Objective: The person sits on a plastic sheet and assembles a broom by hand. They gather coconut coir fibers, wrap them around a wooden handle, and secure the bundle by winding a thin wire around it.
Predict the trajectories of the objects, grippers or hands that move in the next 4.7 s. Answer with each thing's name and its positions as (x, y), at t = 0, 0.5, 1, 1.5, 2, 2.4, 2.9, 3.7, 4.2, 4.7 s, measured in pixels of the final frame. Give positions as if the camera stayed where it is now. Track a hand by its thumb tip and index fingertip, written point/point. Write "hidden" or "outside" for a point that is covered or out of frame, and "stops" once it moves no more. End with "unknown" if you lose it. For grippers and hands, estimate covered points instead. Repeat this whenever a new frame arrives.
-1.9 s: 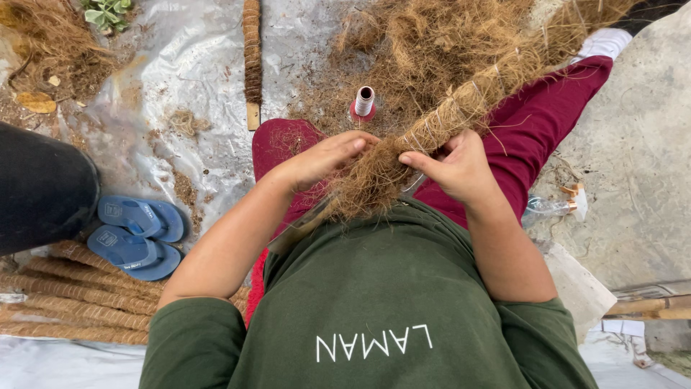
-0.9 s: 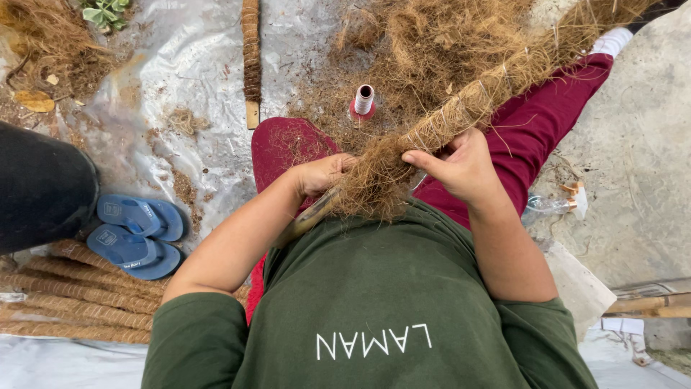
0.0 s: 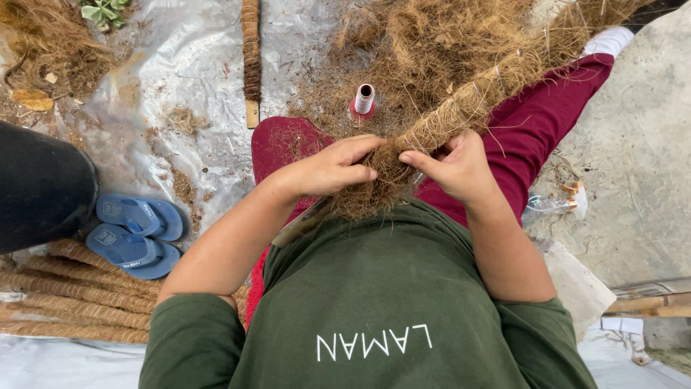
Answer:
coir-wrapped wooden pole: (464, 105) (463, 103) (456, 104) (449, 102) (402, 87) (378, 73) (363, 72) (383, 85) (392, 90) (415, 97)
thin white binding wire: (416, 179) (416, 182) (416, 184) (413, 186) (395, 135) (391, 145) (412, 132) (402, 140) (394, 131) (398, 133)
left hand: (376, 171)/(390, 146) (378, 157)/(394, 139) (399, 175)/(395, 151) (399, 171)/(405, 152) (385, 145)/(387, 122) (371, 127)/(367, 105) (357, 128)/(356, 109) (370, 144)/(366, 115) (377, 145)/(359, 116) (369, 141)/(376, 128)
right hand: (407, 156)/(413, 129) (407, 157)/(413, 128) (403, 157)/(407, 131) (401, 155)/(405, 131) (407, 167)/(409, 167) (429, 216)/(421, 204) (475, 163)/(480, 157) (442, 162)/(441, 170) (429, 129)/(420, 139) (414, 142)/(417, 144)

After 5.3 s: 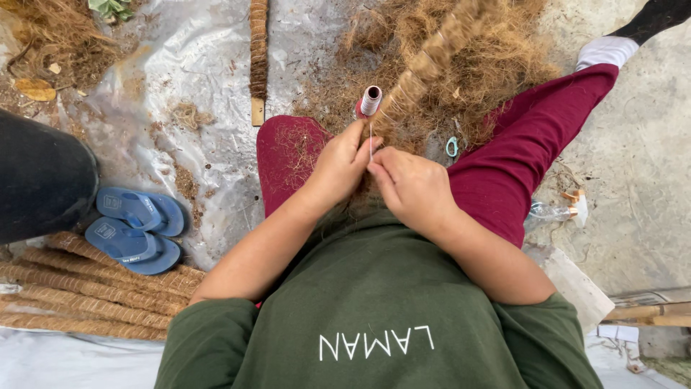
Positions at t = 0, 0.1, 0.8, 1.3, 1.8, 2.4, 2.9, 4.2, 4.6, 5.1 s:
coir-wrapped wooden pole: (407, 92) (402, 90) (433, 104) (432, 108) (430, 105) (419, 100) (405, 88) (482, 130) (495, 124) (500, 125)
thin white binding wire: (370, 145) (379, 146) hidden hidden hidden (395, 165) (388, 144) (409, 182) (421, 166) (417, 156)
left hand: (376, 143)/(371, 134) (373, 141)/(371, 127) (386, 154)/(404, 149) (383, 166)/(397, 150) (396, 177)/(396, 155) (383, 152)/(393, 154) (382, 142)/(387, 134) (403, 178)/(412, 202) (368, 162)/(409, 139) (386, 159)/(396, 152)
right hand: (373, 167)/(379, 167) (387, 163)/(388, 165) (402, 167)/(397, 137) (395, 161)/(395, 146) (394, 152)/(402, 137) (378, 165)/(403, 138) (404, 162)/(414, 154) (423, 180)/(407, 166) (430, 167)/(424, 151) (434, 160)/(423, 142)

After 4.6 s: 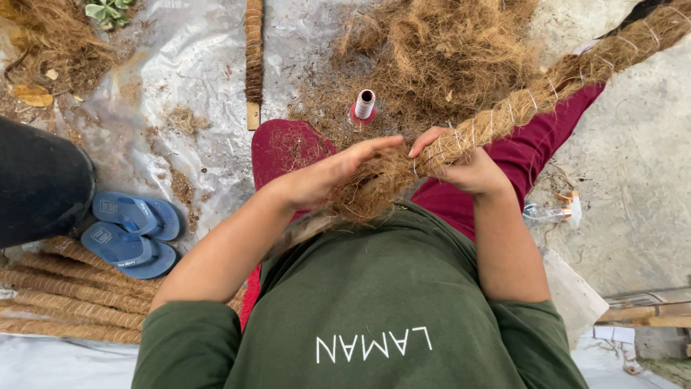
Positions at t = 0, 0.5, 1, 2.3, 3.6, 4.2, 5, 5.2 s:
coir-wrapped wooden pole: (486, 126) (491, 127) (481, 112) (465, 110) (447, 102) (441, 102) (455, 109) (454, 109)
thin white binding wire: (415, 169) (410, 159) hidden (433, 149) (415, 150) (415, 150) (421, 154) (423, 156)
left hand: (360, 165)/(402, 142) (379, 162)/(389, 155) (341, 130)/(346, 94) (367, 149)/(371, 122) (376, 167)/(372, 144) (387, 174)/(381, 160) (363, 139)/(384, 160) (368, 161)/(390, 171)
right hand: (423, 170)/(417, 154) (427, 162)/(416, 145) (419, 158)/(417, 140) (408, 154)/(411, 134) (392, 149)/(395, 127) (390, 148)/(394, 127) (395, 157)/(396, 145) (397, 159)/(401, 147)

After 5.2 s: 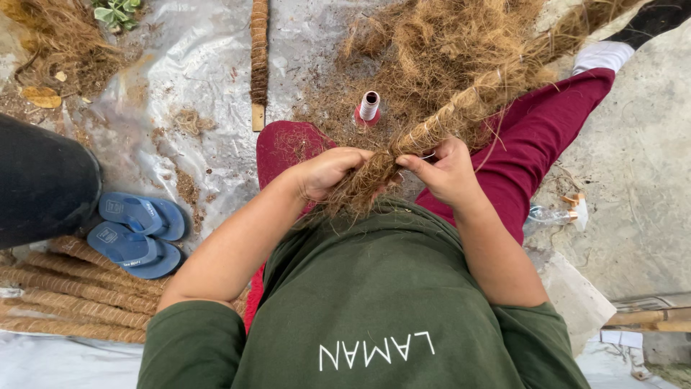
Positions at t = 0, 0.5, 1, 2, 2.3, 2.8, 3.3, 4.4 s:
coir-wrapped wooden pole: (459, 110) (450, 115) (455, 113) (464, 112) (462, 113) (461, 113) (460, 111) (440, 101)
left hand: (372, 162)/(394, 172) (377, 171)/(393, 181) (374, 166)/(380, 162) (369, 160)/(365, 168) (345, 170)/(364, 169) (357, 173)/(366, 159) (375, 189)/(362, 151) (386, 175)/(372, 142)
right hand: (402, 160)/(406, 148) (404, 164)/(404, 149) (408, 158)/(412, 140) (407, 164)/(410, 149) (411, 163)/(415, 146) (411, 160)/(417, 138) (406, 162)/(410, 139) (397, 147)/(400, 129)

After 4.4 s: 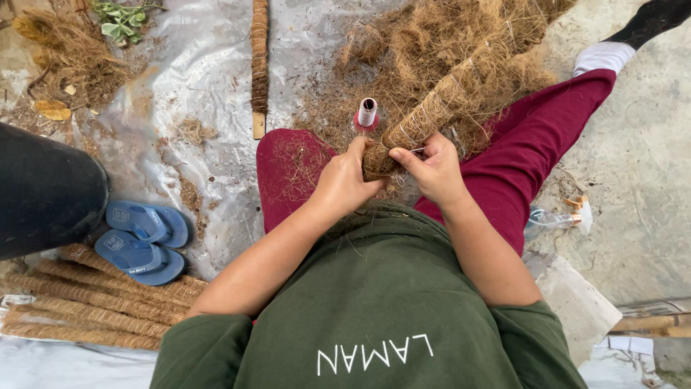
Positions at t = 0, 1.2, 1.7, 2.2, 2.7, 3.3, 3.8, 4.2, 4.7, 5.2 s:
coir-wrapped wooden pole: (437, 106) (405, 102) (403, 101) (416, 108) (429, 117) (437, 120) (448, 123) (452, 123) (441, 122) (415, 105)
thin white binding wire: (419, 151) (380, 154) (376, 154) (379, 156) (386, 166) (390, 179) hidden hidden hidden (405, 156)
left hand: (385, 181)/(371, 148) (383, 161)/(373, 157) (379, 163)/(369, 162) (379, 172)/(367, 167) (384, 182)/(373, 173) (385, 183)/(372, 168) (386, 209)/(391, 191) (389, 190)/(403, 180) (396, 185)/(386, 156) (383, 167)/(377, 146)
right hand: (396, 153)/(398, 135) (391, 186)/(396, 189) (387, 188)/(385, 199) (386, 165)/(389, 166) (392, 178)/(395, 171) (395, 184)/(405, 204) (404, 193)/(391, 152) (396, 180)/(394, 164) (397, 169)/(399, 153) (433, 162)/(431, 159)

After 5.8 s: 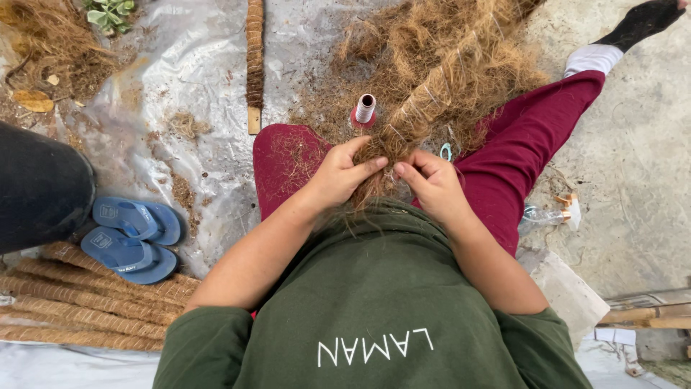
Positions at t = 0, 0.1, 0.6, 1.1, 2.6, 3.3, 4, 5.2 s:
coir-wrapped wooden pole: (421, 106) (434, 109) (452, 117) (467, 118) (467, 108) (497, 126) (488, 122) (464, 107)
thin white binding wire: (397, 149) (399, 146) hidden hidden (415, 138) (420, 145) (407, 151) (379, 169)
left hand: (386, 161)/(390, 145) (384, 167)/(391, 157) (388, 184)/(397, 189) (387, 183)/(383, 152) (374, 175)/(366, 145) (373, 182)/(374, 151) (371, 180)/(367, 149) (368, 173)/(378, 131)
right hand: (399, 169)/(401, 176) (397, 167)/(405, 160) (405, 177)/(399, 148) (399, 167)/(406, 150) (417, 148)/(401, 148) (447, 134)/(439, 149) (419, 154)/(421, 173) (373, 208)/(380, 213)

